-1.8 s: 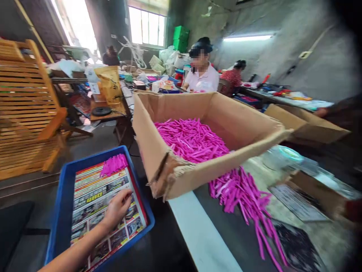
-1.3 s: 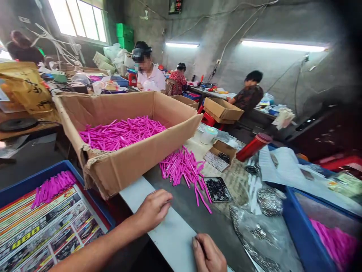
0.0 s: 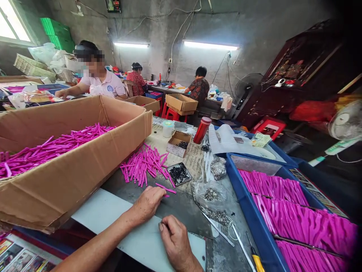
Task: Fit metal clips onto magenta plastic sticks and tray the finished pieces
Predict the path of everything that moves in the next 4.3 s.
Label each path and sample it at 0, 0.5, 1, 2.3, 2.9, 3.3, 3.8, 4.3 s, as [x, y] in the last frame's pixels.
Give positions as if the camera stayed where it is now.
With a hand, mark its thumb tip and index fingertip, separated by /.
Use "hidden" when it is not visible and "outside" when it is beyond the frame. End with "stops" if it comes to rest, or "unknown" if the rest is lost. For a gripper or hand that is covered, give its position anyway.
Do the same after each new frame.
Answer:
magenta plastic stick: [166, 196] hidden hidden [158, 185] [158, 187] [161, 189] [163, 190] [163, 192]
left hand: [162, 196]/[166, 199] [163, 192]/[168, 190] [161, 191]/[167, 189] [162, 189]/[165, 188] [163, 191]/[164, 194] [164, 192]/[167, 196] [164, 193]/[164, 199] [164, 195]/[165, 201]
right hand: [164, 225]/[161, 232] [183, 189]/[181, 193] [180, 178]/[179, 181] [171, 187]/[169, 190] [168, 190]/[166, 194] [167, 188]/[169, 194] [167, 190]/[170, 194] [169, 192]/[170, 196]

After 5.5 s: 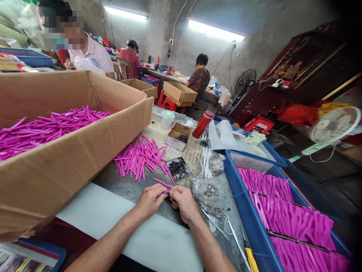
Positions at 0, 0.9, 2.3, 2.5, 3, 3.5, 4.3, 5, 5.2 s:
magenta plastic stick: [166, 192] [167, 185] [166, 186] [166, 186] [166, 186] [166, 186] [166, 185] stops
right hand: [169, 191]/[173, 196] [170, 186]/[170, 189] [168, 185]/[167, 188] [169, 185]/[167, 188] [169, 186]/[167, 188] [169, 185]/[168, 188] [171, 184]/[168, 188] [178, 189]/[175, 192] [207, 188]/[203, 186]

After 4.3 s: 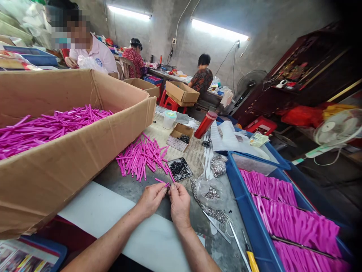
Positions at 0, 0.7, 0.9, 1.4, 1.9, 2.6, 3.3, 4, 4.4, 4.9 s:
magenta plastic stick: [167, 185] [167, 185] [167, 184] [167, 183] [167, 183] [168, 184] [168, 185] [178, 191] [186, 206] [194, 211]
small silver metal clip: hidden hidden hidden hidden [210, 189] hidden hidden [190, 206] [193, 208] [198, 211]
left hand: [166, 189]/[165, 197] [166, 188]/[166, 196] [168, 189]/[167, 195] [167, 188]/[167, 192] [167, 189]/[166, 195] [167, 189]/[167, 195] [167, 188]/[170, 190] [173, 199]/[179, 192] [186, 212]/[189, 203] [193, 217]/[199, 210]
right hand: [173, 185]/[170, 189] [179, 190]/[176, 192] [209, 190]/[205, 187] [214, 192]/[210, 195] [216, 190]/[211, 193] [194, 210]/[190, 210] [192, 209]/[189, 212] [192, 208]/[191, 212] [195, 208]/[194, 210] [200, 211]/[197, 214]

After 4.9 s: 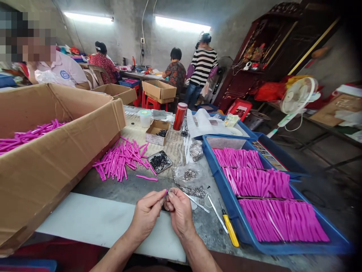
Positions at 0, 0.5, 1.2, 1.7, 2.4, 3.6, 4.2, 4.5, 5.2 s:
magenta plastic stick: [165, 194] [168, 194] [166, 193] [165, 194] [161, 194] [156, 194] [159, 196] [163, 196] [165, 196]
left hand: [164, 199]/[171, 192] [166, 199]/[173, 192] [165, 200]/[170, 191] [165, 199]/[169, 193] [162, 198]/[165, 191] [155, 200]/[160, 191] [158, 202]/[164, 193] [161, 203]/[168, 194] [162, 202]/[168, 193]

